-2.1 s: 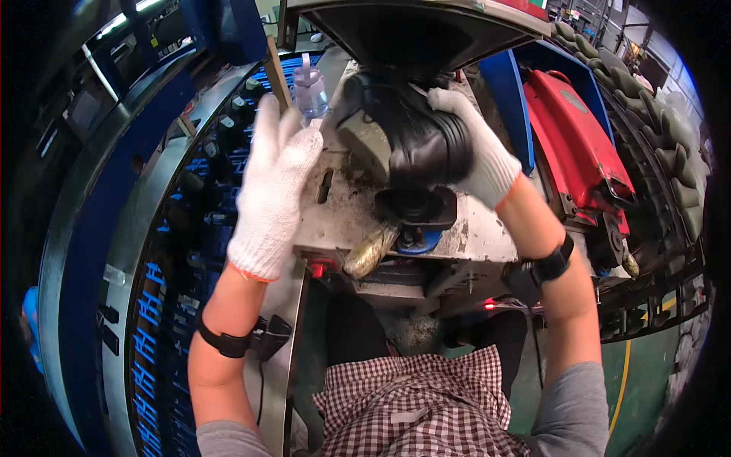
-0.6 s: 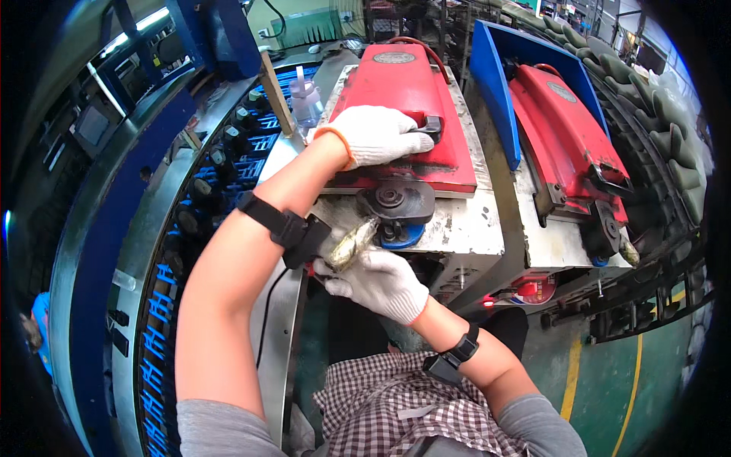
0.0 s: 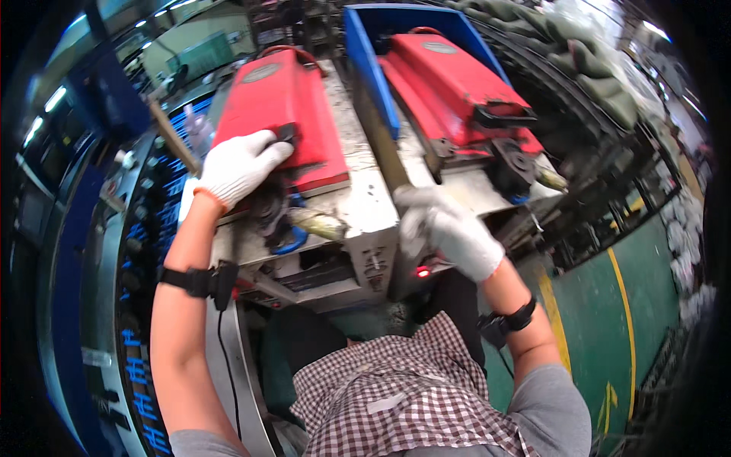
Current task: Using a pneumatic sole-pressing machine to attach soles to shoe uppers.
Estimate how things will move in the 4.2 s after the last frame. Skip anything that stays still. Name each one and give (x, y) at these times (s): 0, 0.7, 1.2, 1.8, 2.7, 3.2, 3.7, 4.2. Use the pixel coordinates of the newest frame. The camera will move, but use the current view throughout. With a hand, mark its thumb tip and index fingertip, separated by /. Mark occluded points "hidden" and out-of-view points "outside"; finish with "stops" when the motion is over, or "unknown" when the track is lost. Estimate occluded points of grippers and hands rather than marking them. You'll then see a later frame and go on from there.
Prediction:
black leather shoe on a last: hidden hidden hidden (459, 102) (363, 276) (342, 322) (326, 336) (312, 348)
red press lid with black handle: (455, 91) (455, 91) (521, 45) (527, 7) (452, 29) (452, 29) (452, 29) hidden
cam locking lever with taped handle: (548, 178) (529, 196) (523, 201) stops
left hand: (288, 150)/(274, 149) (469, 176)/(477, 146) (514, 72)/(527, 34) (518, 11)/outside (299, 252)/(291, 196) (317, 317)/(276, 265) (246, 293)/(247, 273) (232, 305)/(241, 286)
right hand: (432, 209)/(403, 192) (523, 208)/(534, 183) (530, 155)/(526, 135) (458, 109)/(473, 88) (446, 310)/(397, 278) (396, 314)/(369, 319) (402, 302)/(346, 324) (344, 322)/(316, 326)

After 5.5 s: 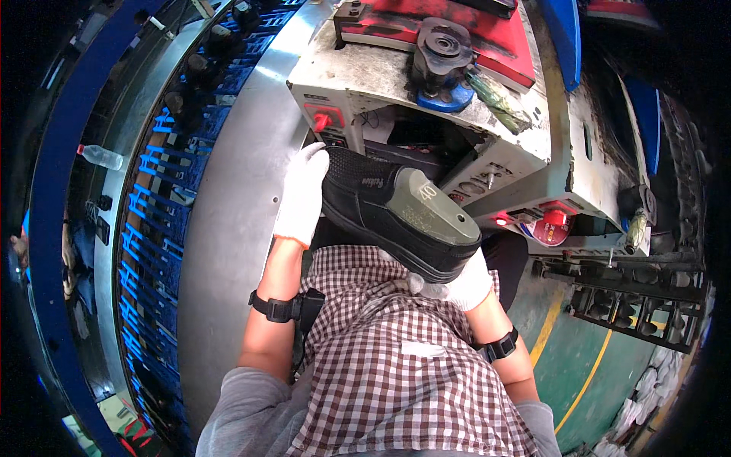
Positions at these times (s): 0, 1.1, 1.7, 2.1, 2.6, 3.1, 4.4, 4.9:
black leather shoe on a last: (397, 214) (385, 223) (321, 223) (273, 212) (174, 150) (165, 140) hidden hidden
black leather shoe on a last: hidden hidden hidden hidden (125, 240) (119, 238) (391, 94) (635, 116)
left hand: (321, 157)/(324, 146) (327, 164)/(347, 161) (298, 256)/(278, 190) (282, 285)/(277, 220) (173, 143)/(166, 138) (127, 199)/(122, 215) (331, 244)/(318, 137) unknown
right hand: (423, 266)/(412, 224) (436, 219)/(388, 229) (342, 281)/(325, 232) (325, 280)/(317, 216) (429, 213)/(420, 193) (448, 212)/(442, 202) (386, 256)/(416, 131) (654, 124)/(649, 112)

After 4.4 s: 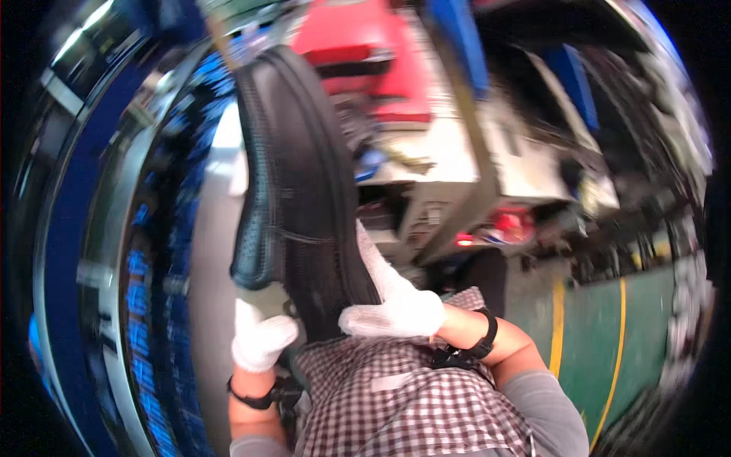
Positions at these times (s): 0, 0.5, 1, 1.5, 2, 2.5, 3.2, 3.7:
black leather shoe on a last: (299, 194) (558, 90) (543, 82) (567, 81) hidden hidden hidden hidden
red press lid with black handle: (356, 57) (356, 57) (356, 57) (356, 57) (356, 57) (356, 57) (363, 43) (352, 50)
red press lid with black handle: (548, 21) (548, 21) (548, 21) (555, 8) (556, 82) (545, 77) stops
cam locking lever with taped handle: (592, 191) (592, 191) (592, 191) (592, 191) (583, 195) (613, 191) (610, 175) (611, 182)
left hand: (291, 325)/(266, 235) outside unknown
right hand: (340, 322)/(340, 208) (578, 87)/(573, 76) (538, 93)/(544, 74) (576, 100)/(577, 76) (565, 222)/(571, 201) (625, 193)/(627, 178) (606, 153)/(606, 153) (607, 157)/(609, 156)

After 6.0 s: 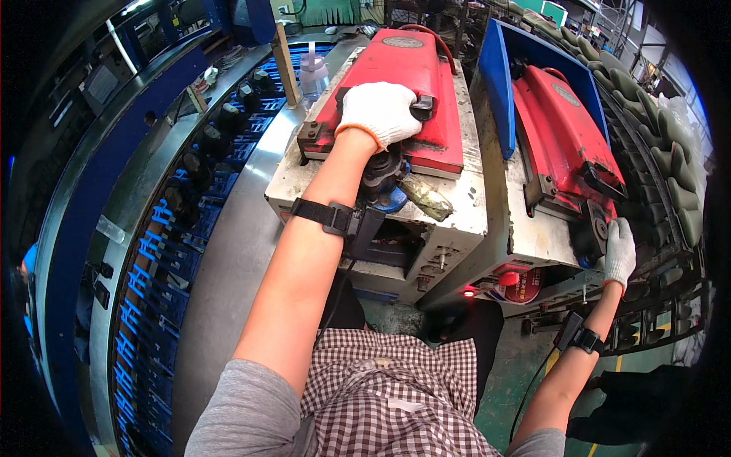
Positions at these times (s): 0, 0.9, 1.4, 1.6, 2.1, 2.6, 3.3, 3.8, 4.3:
black leather shoe on a last: hidden hidden hidden hidden (406, 91) (401, 87) (160, 226) (168, 218) (168, 218)
red press lid with black handle: hidden (396, 94) (401, 108) (395, 98) (438, 22) outside stops
cam locking lever with taped handle: (424, 195) (424, 195) (342, 193) (340, 198) (345, 202) stops
right hand: (613, 221)/(616, 220) (471, 181)/(466, 169) (331, 216)/(337, 180) (316, 233)/(320, 186) (398, 105)/(412, 80) (411, 57)/(403, 67) (471, 163)/(474, 127) (464, 193)/(461, 169) (466, 191)/(469, 167)

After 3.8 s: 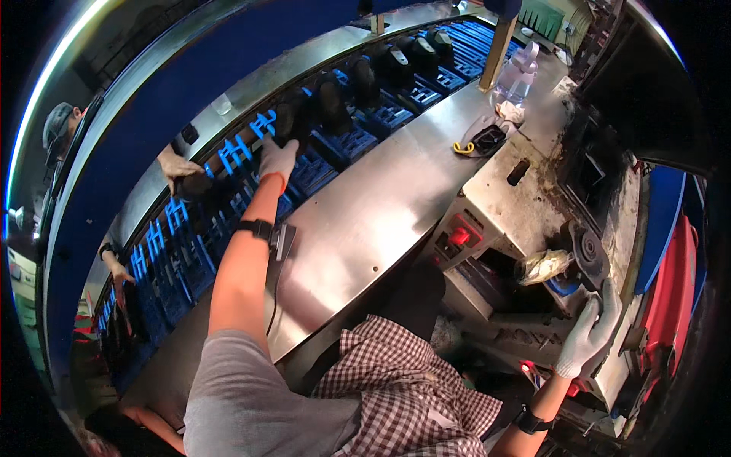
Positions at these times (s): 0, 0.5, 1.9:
black leather shoe on a last: (203, 190) (208, 187) (602, 167)
left hand: (288, 141)/(261, 135) (188, 170)/(201, 179) (603, 137)/(575, 92)
right hand: (598, 302)/(610, 282) (598, 299)/(613, 282) (632, 168)/(616, 160)

